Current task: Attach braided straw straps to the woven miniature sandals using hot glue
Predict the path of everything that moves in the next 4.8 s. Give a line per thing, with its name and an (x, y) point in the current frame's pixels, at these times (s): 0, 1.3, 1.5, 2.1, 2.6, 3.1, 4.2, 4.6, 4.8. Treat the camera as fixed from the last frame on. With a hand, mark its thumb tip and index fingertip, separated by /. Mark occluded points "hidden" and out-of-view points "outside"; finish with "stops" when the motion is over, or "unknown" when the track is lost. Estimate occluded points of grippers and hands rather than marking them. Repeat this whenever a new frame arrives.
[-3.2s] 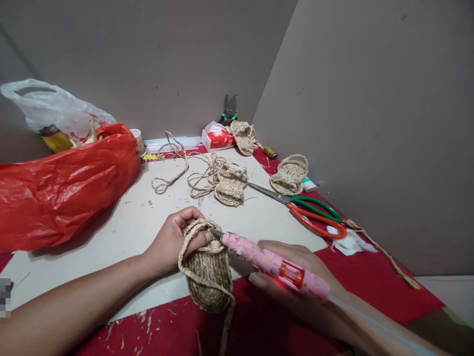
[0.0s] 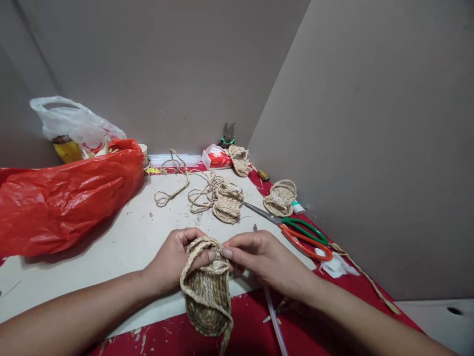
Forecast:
woven straw sandal with crossed straps: (207, 290) (201, 296) (205, 288) (207, 289) (217, 292) (232, 264) (240, 259) stops
length of braided straw: (228, 328) (225, 332) (227, 335) (230, 337) (235, 338) (232, 313) (204, 260) (187, 262) (189, 267)
left hand: (222, 257)/(211, 254) (220, 258)/(212, 250) (220, 255)/(210, 246) (219, 255)/(207, 245) (219, 258)/(211, 247) (203, 231)/(200, 245) (222, 255)/(214, 262) (219, 261)/(223, 268) (215, 260)/(234, 260)
right hand: (219, 255)/(222, 266) (219, 282)/(219, 275) (218, 266)/(220, 270) (217, 266)/(214, 265) (222, 264)/(221, 267) (242, 246)/(242, 249) (252, 222)/(250, 227) stops

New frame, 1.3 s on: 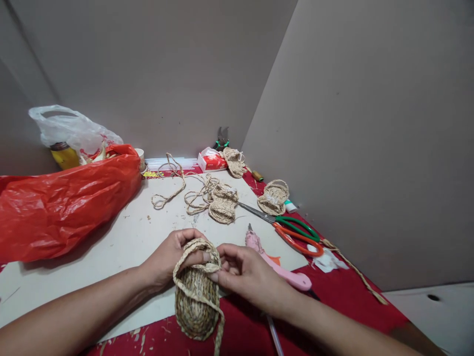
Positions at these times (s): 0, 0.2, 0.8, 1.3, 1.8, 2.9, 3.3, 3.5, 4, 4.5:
woven straw sandal with crossed straps: (197, 294) (201, 286) (203, 287) (212, 288) (226, 262) (232, 256) (234, 257) (235, 258) (234, 258) (231, 256)
length of braided straw: (220, 326) (221, 328) (224, 330) (229, 331) (226, 308) (199, 258) (183, 261) (184, 265) (186, 259) (188, 254)
left hand: (214, 256)/(207, 249) (214, 253)/(205, 246) (213, 253)/(203, 245) (213, 256)/(206, 246) (197, 231)/(195, 244) (214, 252)/(208, 260) (212, 259)/(216, 264) (209, 258)/(226, 257) (210, 259)/(225, 257) (209, 253)/(199, 247)
right hand: (214, 279)/(214, 273) (213, 265)/(215, 268) (212, 264)/(210, 264) (217, 262)/(216, 265) (235, 244)/(235, 247) (242, 221)/(241, 226) (245, 220)/(243, 226) (245, 222)/(243, 227) (246, 224)/(243, 227) (250, 226)/(243, 228)

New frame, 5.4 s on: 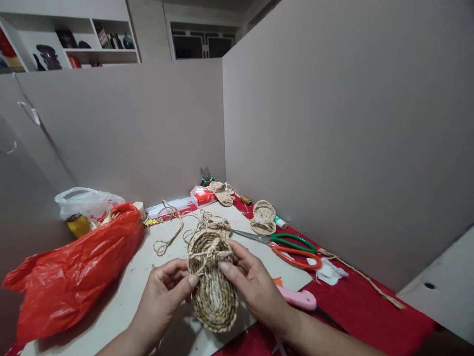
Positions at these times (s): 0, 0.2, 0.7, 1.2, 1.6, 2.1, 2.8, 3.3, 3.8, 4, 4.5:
woven straw sandal with crossed straps: (213, 282) (212, 279) (211, 281) (213, 281) (213, 279) (207, 279) (207, 287) stops
large scissors with green and orange handles: (284, 247) (284, 247) (284, 247) (284, 247) (284, 247) (284, 247) (276, 244) (306, 259) (265, 311) (251, 316) (234, 314)
length of braided straw: hidden hidden (167, 339) (168, 338) (164, 343) (147, 353) (147, 347) (143, 348) (145, 344) (148, 344) (156, 347)
crumpled white tissue: (330, 272) (330, 272) (330, 272) (330, 272) (330, 272) (330, 272) (361, 292) (391, 312) hidden hidden hidden
left hand: (201, 279)/(199, 276) (198, 275)/(196, 274) (199, 278)/(197, 273) (199, 278)/(198, 274) (199, 278)/(197, 274) (199, 271)/(195, 275) (202, 274)/(196, 282) (199, 276)/(198, 282) (192, 274)/(193, 262) (191, 272)/(191, 257) (194, 276)/(193, 258)
right hand: (219, 261)/(214, 242) (225, 264)/(225, 243) (225, 270)/(220, 264) (228, 268)/(218, 264) (227, 269)/(220, 262) (231, 247)/(224, 238) (299, 256)/(289, 249) (308, 265)/(304, 263) (267, 312)/(274, 344) (249, 307)/outside (225, 302)/(242, 347)

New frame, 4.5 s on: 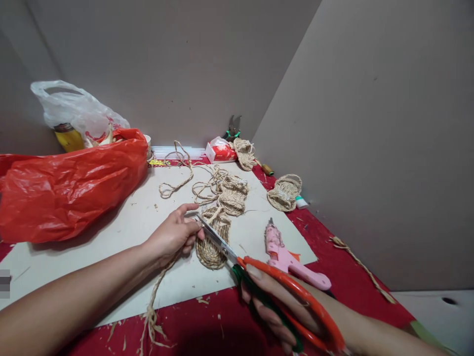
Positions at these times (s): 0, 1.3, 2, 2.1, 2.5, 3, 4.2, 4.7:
large scissors with green and orange handles: (256, 277) (339, 248) (336, 246) stops
length of braided straw: (158, 285) (125, 219) (131, 212) stops
left hand: (203, 226)/(201, 208) (176, 209)/(182, 198) unknown
right hand: (245, 263)/(248, 301) (324, 261)/(318, 256) (253, 220)/(244, 209) (230, 219)/(220, 208) (223, 217)/(211, 213) (227, 223)/(221, 226) (225, 226)/(223, 230) (232, 232)/(222, 223)

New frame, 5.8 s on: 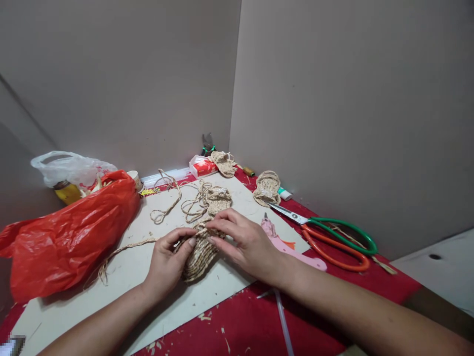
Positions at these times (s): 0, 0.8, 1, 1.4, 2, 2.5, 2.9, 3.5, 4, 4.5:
woven straw sandal with crossed straps: (200, 253) (201, 257) (199, 256) (200, 257) (199, 255) (197, 270) (197, 273) (200, 269) (202, 272) (206, 270)
left hand: (194, 240)/(197, 235) (201, 245)/(198, 235) (201, 245)/(197, 236) (201, 245)/(198, 236) (200, 242)/(197, 238) (202, 250)/(199, 252) (202, 250)/(199, 253) (202, 250)/(198, 241) (201, 249)/(200, 239) (200, 256)/(199, 238)
right hand: (213, 236)/(205, 227) (214, 249)/(212, 251) (211, 250)/(214, 256) (212, 252)/(211, 256) (212, 250)/(208, 251) (212, 255)/(210, 256) (213, 258)/(212, 260) (214, 256)/(209, 256) (213, 258)/(209, 257) (212, 259)/(209, 260)

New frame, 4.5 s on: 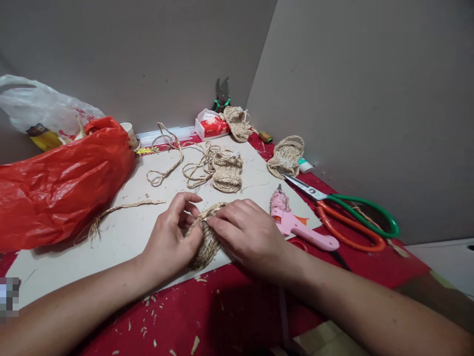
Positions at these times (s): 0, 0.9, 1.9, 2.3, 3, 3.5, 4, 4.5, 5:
woven straw sandal with crossed straps: (207, 239) (208, 236) (217, 221) (218, 225) (217, 225) (218, 225) (218, 224) (220, 218) (220, 217)
left hand: (200, 224)/(201, 205) (198, 224)/(202, 204) (188, 214)/(186, 205) (198, 214)/(191, 209) (198, 211)/(195, 202) (202, 207)/(194, 195) (194, 207)/(197, 201) (202, 210)/(202, 196) (197, 205)/(199, 189)
right hand: (214, 229)/(210, 228) (219, 227)/(213, 220) (221, 234)/(226, 233) (226, 237)/(230, 233) (221, 240)/(234, 245) (222, 243)/(232, 247) (224, 234)/(230, 237) (222, 232)/(226, 225) (230, 226)/(230, 218)

